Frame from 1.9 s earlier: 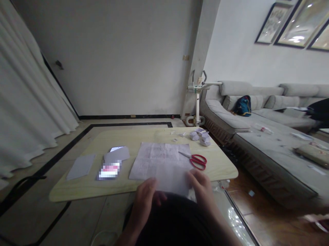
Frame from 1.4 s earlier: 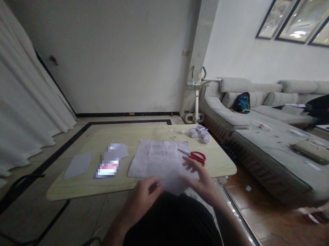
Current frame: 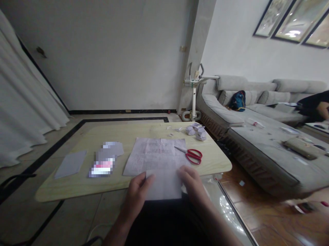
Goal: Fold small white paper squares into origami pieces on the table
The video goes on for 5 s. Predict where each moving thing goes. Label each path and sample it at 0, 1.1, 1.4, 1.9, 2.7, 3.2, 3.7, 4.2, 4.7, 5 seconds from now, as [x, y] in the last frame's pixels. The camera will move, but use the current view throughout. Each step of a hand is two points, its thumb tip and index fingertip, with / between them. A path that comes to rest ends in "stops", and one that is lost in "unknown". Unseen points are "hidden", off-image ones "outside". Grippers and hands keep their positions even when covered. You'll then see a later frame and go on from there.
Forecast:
small white paper square: [163, 184] [163, 182] [163, 181] [167, 177] [167, 178] [172, 182] [170, 183] [169, 188] [168, 187] [170, 191]
left hand: [155, 174]/[151, 184] [151, 174]/[145, 185] [149, 173]/[145, 178] [153, 175]/[153, 181] [156, 176]/[157, 177] [158, 177]/[158, 175] unknown
right hand: [177, 170]/[181, 180] [182, 171]/[183, 178] [180, 169]/[177, 174] [176, 170]/[172, 173] [185, 168]/[175, 169] [193, 166]/[174, 162] [177, 173]/[170, 167] [171, 175]/[173, 170] [169, 176]/[174, 186] [169, 177]/[175, 188]

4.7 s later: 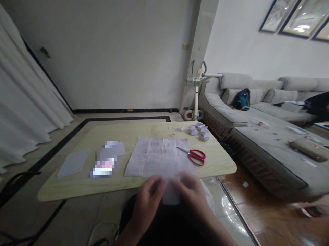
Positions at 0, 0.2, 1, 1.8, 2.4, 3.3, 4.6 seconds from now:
small white paper square: [170, 190] [172, 194] [171, 193] [171, 193] [168, 195] [170, 195] [170, 197]

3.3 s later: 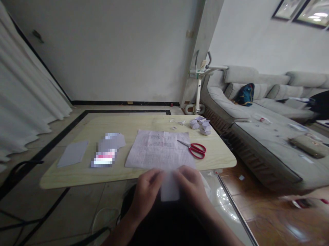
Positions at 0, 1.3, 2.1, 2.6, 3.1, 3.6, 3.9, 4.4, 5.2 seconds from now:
small white paper square: [170, 186] [170, 187] [166, 185] [167, 184] [164, 183] [167, 178] [170, 171] [166, 181] [161, 179]
left hand: [165, 171]/[166, 179] [166, 173]/[166, 182] [162, 170]/[165, 176] [162, 169]/[164, 177] [159, 168]/[161, 176] [161, 168]/[163, 174] [170, 177]/[170, 188] [162, 167]/[159, 177] [156, 165]/[150, 180]
right hand: [173, 171]/[177, 181] [173, 172]/[175, 182] [173, 170]/[177, 183] [173, 171]/[178, 184] [170, 174]/[176, 186] [174, 172]/[180, 184] [177, 169]/[181, 180] [175, 175]/[177, 186] [168, 177]/[172, 189]

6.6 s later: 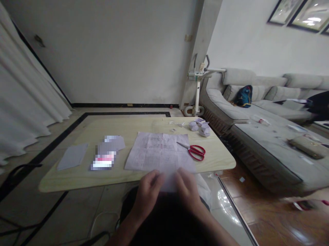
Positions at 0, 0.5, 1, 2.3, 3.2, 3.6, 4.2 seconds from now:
small white paper square: [169, 182] [171, 186] [164, 176] [168, 177] [166, 177] [167, 181] [167, 178]
left hand: [164, 173]/[159, 185] [166, 178]/[162, 191] [160, 171]/[156, 183] [161, 171]/[160, 180] [163, 172]/[162, 180] [156, 168]/[160, 179] [165, 173]/[165, 175]
right hand: [175, 173]/[181, 185] [178, 173]/[185, 184] [170, 174]/[175, 186] [173, 173]/[179, 183] [172, 172]/[175, 175] [174, 176]/[175, 177] [170, 181]/[170, 173]

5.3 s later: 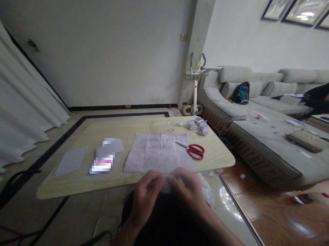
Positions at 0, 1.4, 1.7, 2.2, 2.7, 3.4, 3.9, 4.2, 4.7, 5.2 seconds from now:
small white paper square: [167, 183] [167, 184] [167, 183] [167, 187] [168, 184] [168, 186] [168, 186] [168, 186] [170, 185] [169, 189]
left hand: [163, 176]/[166, 179] [166, 178]/[166, 183] [165, 179]/[165, 184] [164, 179]/[163, 185] [164, 179]/[165, 183] [164, 181]/[164, 186] [163, 182]/[165, 186] [163, 181]/[164, 186] [166, 182]/[168, 181] [164, 183]/[164, 189]

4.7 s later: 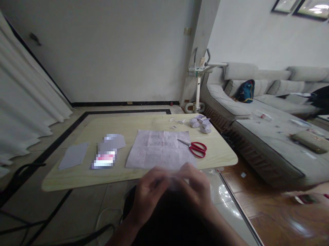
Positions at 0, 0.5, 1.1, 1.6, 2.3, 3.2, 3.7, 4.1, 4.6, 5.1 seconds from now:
small white paper square: [172, 182] [171, 186] [171, 189] [172, 189] [174, 182] [175, 182] [192, 166] [172, 176] [170, 175] [169, 181]
left hand: [168, 178]/[170, 178] [166, 179]/[166, 185] [164, 178]/[165, 185] [164, 178]/[166, 186] [168, 178]/[170, 183] [172, 179]/[171, 191] [167, 181]/[169, 193] [170, 175]/[172, 187] [173, 178]/[175, 191] [165, 174]/[166, 179]
right hand: [177, 178]/[173, 179] [173, 178]/[172, 184] [172, 179]/[176, 185] [173, 179]/[178, 185] [177, 175]/[179, 183] [175, 172]/[178, 178] [190, 157]/[192, 165] [174, 171]/[173, 170] [174, 169]/[179, 178] [174, 174]/[177, 184]

